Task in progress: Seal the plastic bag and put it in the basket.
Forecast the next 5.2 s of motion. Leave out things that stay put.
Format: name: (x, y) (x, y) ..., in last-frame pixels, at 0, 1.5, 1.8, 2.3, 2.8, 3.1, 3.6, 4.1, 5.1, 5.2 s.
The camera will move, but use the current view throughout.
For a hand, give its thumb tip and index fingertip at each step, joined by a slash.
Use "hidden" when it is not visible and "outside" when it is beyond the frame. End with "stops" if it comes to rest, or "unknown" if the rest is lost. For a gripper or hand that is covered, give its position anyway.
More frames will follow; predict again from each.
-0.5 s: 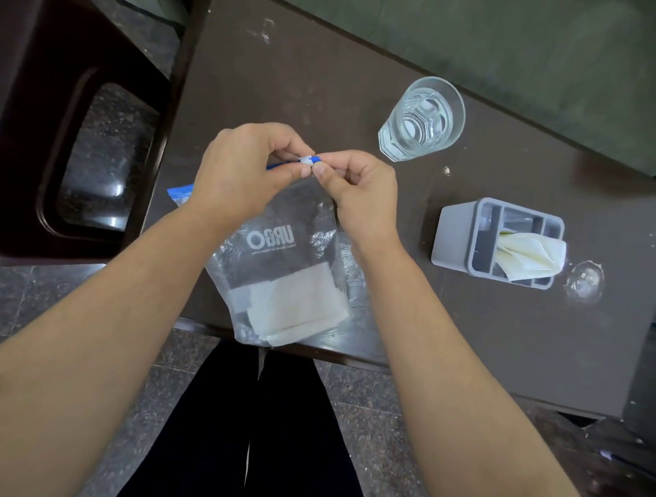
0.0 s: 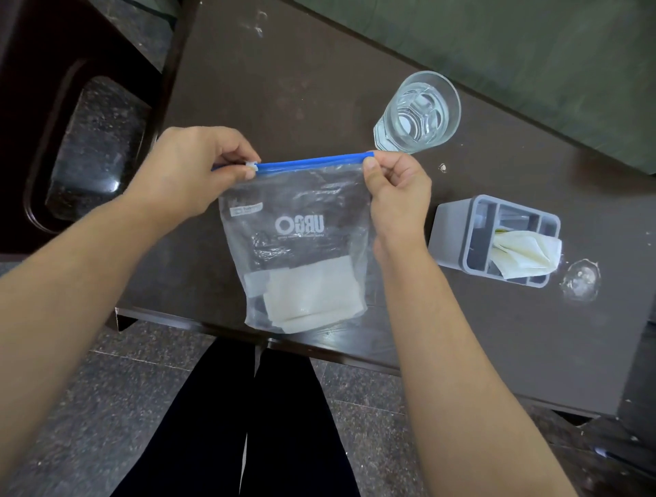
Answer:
clear zip bag with tissues: (300, 244) (313, 259) (305, 261) (307, 269) (304, 277) (290, 287) (284, 295) (277, 215) outside outside
left hand: (250, 170)/(257, 165) (267, 180)/(275, 177) (251, 197)/(264, 189) (266, 199)/(265, 197) (256, 228)/(262, 210) (234, 233)/(246, 226) (248, 242)/(257, 230) (217, 171)/(236, 158) outside outside
right hand: (364, 165)/(364, 159) (371, 197)/(366, 187) (368, 222)/(366, 221) (379, 218)/(368, 217) (361, 231)/(361, 220) (368, 257)/(359, 261) (337, 261)/(340, 251) (336, 202)/(321, 185) outside outside

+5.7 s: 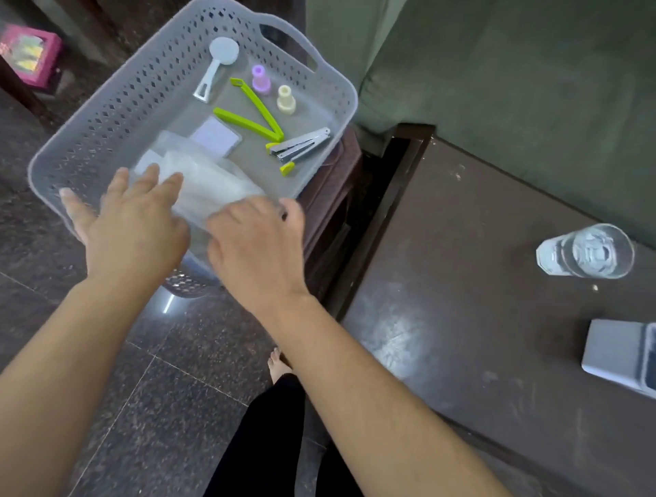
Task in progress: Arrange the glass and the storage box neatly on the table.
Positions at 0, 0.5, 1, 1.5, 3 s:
clear zip bag with tissues: (199, 187) (297, 228) hidden hidden hidden
glass of water: (586, 252) (586, 252) (586, 252) (590, 250) (595, 335)
grey storage box with napkin: (623, 356) (623, 356) (623, 356) (611, 344) (612, 345)
left hand: (171, 217)/(176, 172) (462, 270)/(467, 222) (618, 305)/(566, 225) (603, 280)/(596, 216) (614, 371)/(601, 299)
right hand: (223, 232)/(218, 237) (547, 285)/(535, 268) outside outside outside

